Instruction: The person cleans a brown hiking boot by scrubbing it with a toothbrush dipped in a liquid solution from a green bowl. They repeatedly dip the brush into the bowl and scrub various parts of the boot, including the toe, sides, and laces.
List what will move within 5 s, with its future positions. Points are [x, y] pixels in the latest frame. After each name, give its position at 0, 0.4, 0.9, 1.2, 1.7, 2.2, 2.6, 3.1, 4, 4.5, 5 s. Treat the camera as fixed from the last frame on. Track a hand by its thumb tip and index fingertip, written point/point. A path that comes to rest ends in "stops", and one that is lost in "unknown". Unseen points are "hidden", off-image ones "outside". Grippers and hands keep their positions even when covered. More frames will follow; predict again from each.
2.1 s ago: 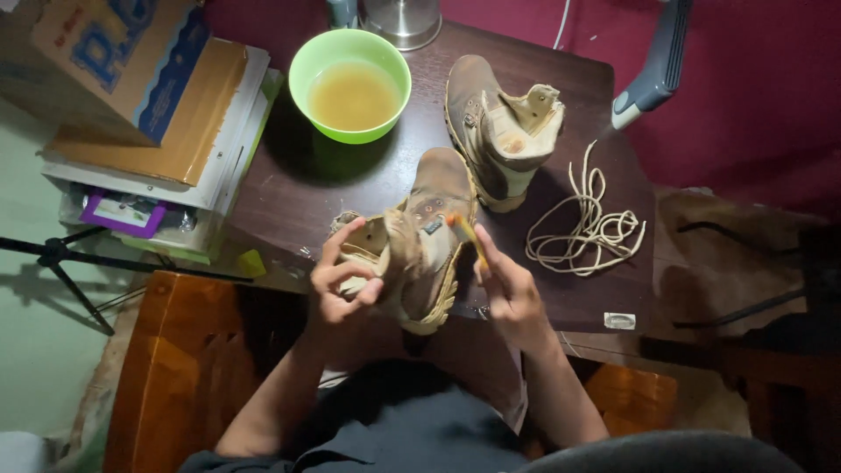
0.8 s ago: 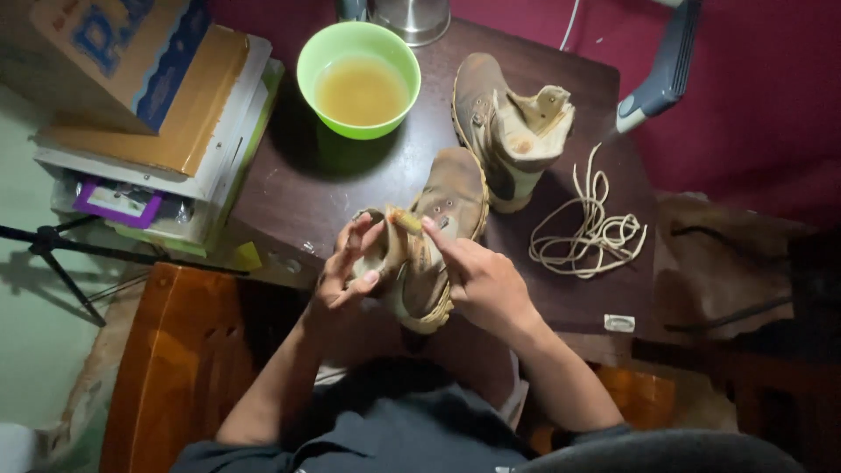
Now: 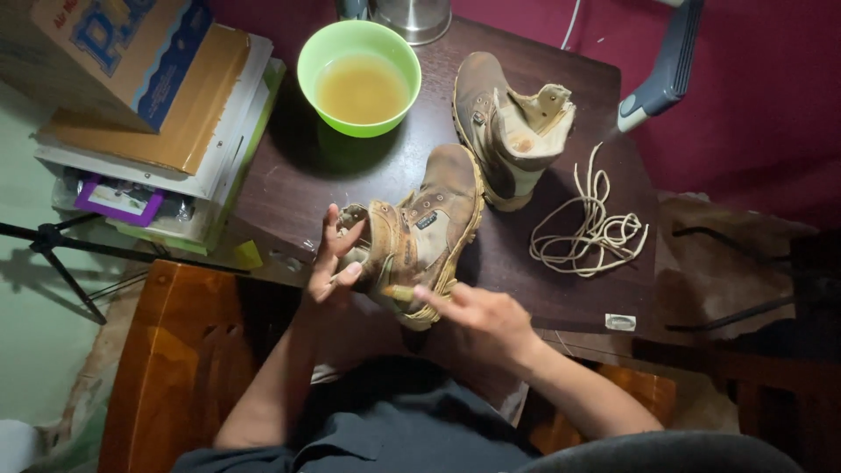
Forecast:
yellow and orange toothbrush: [406, 294] [442, 254] [439, 266] [449, 243] [468, 226] [471, 199] [448, 235] [483, 210] [437, 282] [472, 211] [444, 248]
left hand: [359, 266]/[339, 212] [358, 263]/[330, 207] [361, 264]/[337, 206] [364, 266]/[342, 210] [360, 269]/[359, 220] [369, 269]/[359, 222] [366, 271]/[359, 224] [366, 270]/[358, 226] [369, 267]/[366, 225] [367, 274]/[357, 224] [401, 280]/[390, 228]
right hand: [464, 312]/[425, 278] [476, 289]/[448, 266] [491, 273]/[454, 250] [499, 260]/[459, 228] [520, 257]/[485, 216] [493, 261]/[472, 207] [489, 275]/[461, 229] [504, 264]/[485, 217] [486, 291]/[454, 270] [495, 263]/[472, 229] [481, 279]/[454, 249]

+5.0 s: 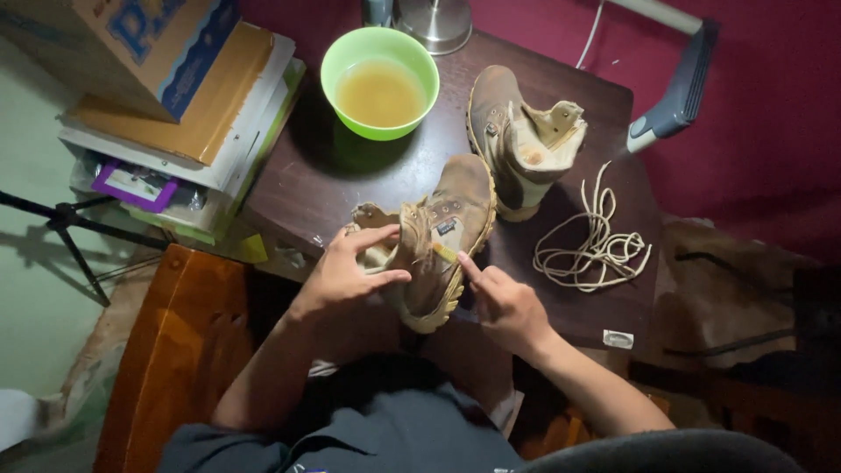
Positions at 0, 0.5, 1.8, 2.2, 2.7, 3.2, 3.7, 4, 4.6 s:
brown hiking boot: [435, 243] [439, 243] [435, 243] [433, 245] [431, 244] [426, 236] [412, 233] [410, 236] [416, 231]
yellow and orange toothbrush: [449, 255] [477, 233] [447, 215] [448, 230] [455, 216] [452, 254] [400, 224] [418, 249] [444, 216]
left hand: [406, 283]/[398, 232] [406, 285]/[405, 253] [400, 283]/[393, 244] [407, 280]/[396, 245] [400, 276]/[389, 232] [379, 268]/[378, 230] [369, 269]/[362, 247] [365, 265]/[359, 253] [376, 250]/[373, 225]
right hand: [484, 288]/[460, 256] [505, 270]/[487, 236] [480, 266]/[458, 218] [476, 279]/[455, 236] [472, 264]/[464, 217] [473, 317]/[460, 259] [424, 278]/[411, 221] [443, 301]/[426, 247] [461, 250]/[449, 212]

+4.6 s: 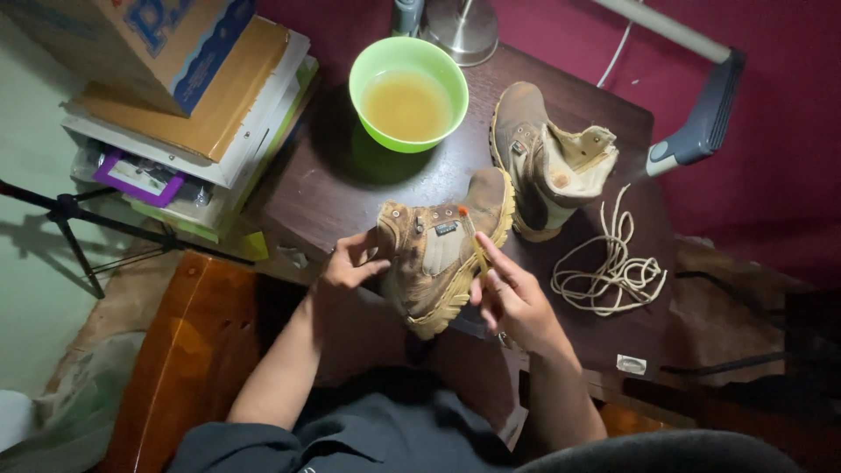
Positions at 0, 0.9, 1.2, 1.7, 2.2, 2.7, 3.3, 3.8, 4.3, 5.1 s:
yellow and orange toothbrush: [474, 236] [432, 96] [428, 101] [429, 116] [435, 111] [437, 114] [437, 102] [444, 115] [453, 113] [473, 85]
left hand: [398, 264]/[397, 238] [402, 253]/[397, 224] [393, 255]/[391, 227] [398, 253]/[400, 226] [399, 254]/[404, 222] [398, 256]/[402, 221] [397, 253]/[401, 221] [397, 252]/[400, 218] [395, 252]/[397, 216] [392, 253]/[382, 225]
right hand: [490, 272]/[479, 232] [450, 102]/[452, 99] [448, 102]/[447, 105] [448, 100]/[449, 110] [451, 103]/[457, 104] [451, 105]/[459, 106] [453, 107]/[460, 105] [459, 119]/[463, 113] [478, 114]/[473, 110] [440, 82]/[454, 92]

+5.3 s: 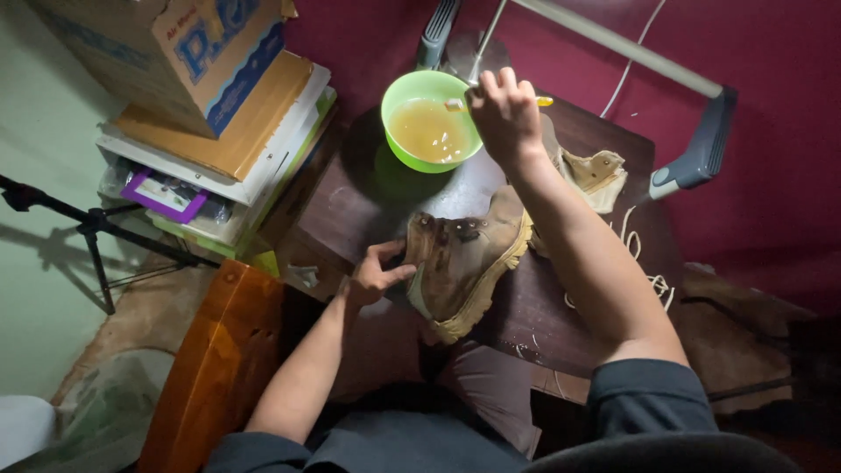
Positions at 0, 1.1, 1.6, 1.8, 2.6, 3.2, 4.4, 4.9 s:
yellow and orange toothbrush: [499, 102] [484, 124] [515, 159] [506, 232] [490, 253] [477, 259] [475, 262] [476, 280]
left hand: [414, 266]/[410, 242] [420, 268]/[432, 247] [443, 250]/[418, 242] [445, 252]/[428, 248] [448, 267]/[446, 263] [453, 269]/[447, 269] [447, 271]/[436, 273] [445, 270]/[441, 266]
right hand: [484, 92]/[485, 100] [500, 114]/[492, 113] [524, 181]/[516, 170] [523, 274]/[510, 230] [501, 312]/[499, 262] [500, 319]/[491, 274] [496, 322]/[485, 280] [514, 347]/[495, 293]

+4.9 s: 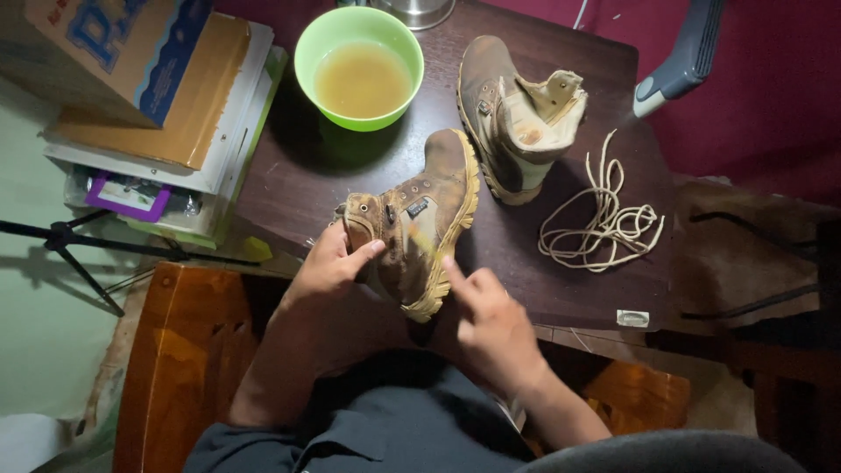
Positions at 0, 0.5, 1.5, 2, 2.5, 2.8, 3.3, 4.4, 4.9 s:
yellow and orange toothbrush: [426, 244] [430, 233] [423, 255] [443, 227] [444, 214] [440, 239] [440, 220] [433, 229] [416, 235]
left hand: [384, 241]/[383, 236] [376, 244]/[380, 242] [381, 239]/[385, 235] [385, 240]/[386, 246] [388, 247]/[396, 220] [384, 247]/[390, 223] [392, 245]/[391, 241] [387, 247]/[394, 237] [388, 241]/[399, 229]
right hand: [474, 310]/[448, 255] [459, 312]/[439, 254] [459, 330]/[440, 264] [472, 309]/[453, 248] [459, 292]/[457, 235] [463, 315]/[451, 255] [465, 305]/[451, 239] [460, 318]/[444, 251] [447, 320]/[432, 251]

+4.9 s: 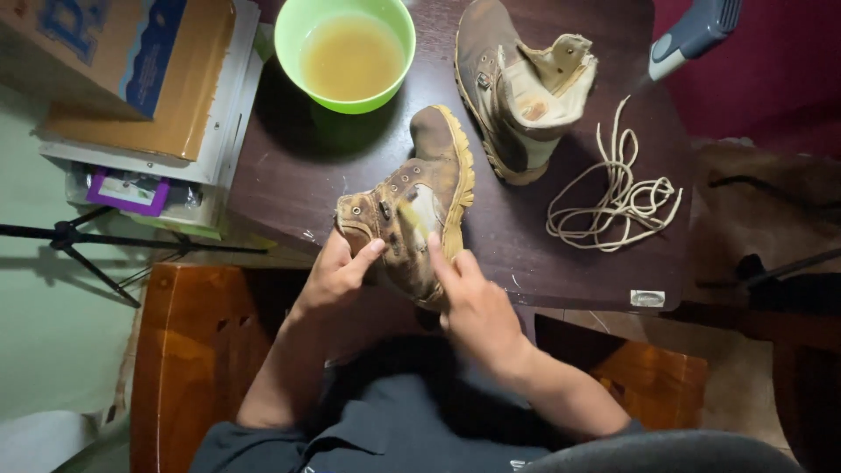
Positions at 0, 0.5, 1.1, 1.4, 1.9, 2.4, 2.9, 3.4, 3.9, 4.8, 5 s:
yellow and orange toothbrush: [417, 222] [429, 207] [421, 209] [424, 209] [417, 249] [436, 237] [439, 196] [436, 202] [435, 212] [439, 223] [434, 214]
left hand: [385, 234]/[397, 220] [387, 240]/[391, 237] [386, 235]/[391, 234] [390, 233]/[392, 232] [387, 230]/[387, 224] [390, 234]/[391, 231] [394, 233]/[393, 235] [392, 232]/[392, 234] [386, 243]/[380, 203] [392, 249]/[378, 183] [394, 251]/[380, 184]
right hand: [454, 308]/[434, 238] [464, 297]/[438, 232] [465, 281]/[434, 225] [467, 289]/[438, 226] [470, 323]/[436, 262] [482, 318]/[455, 252] [468, 286]/[450, 215] [469, 286]/[449, 221] [471, 291]/[446, 226] [503, 285]/[456, 232] [494, 271]/[447, 226]

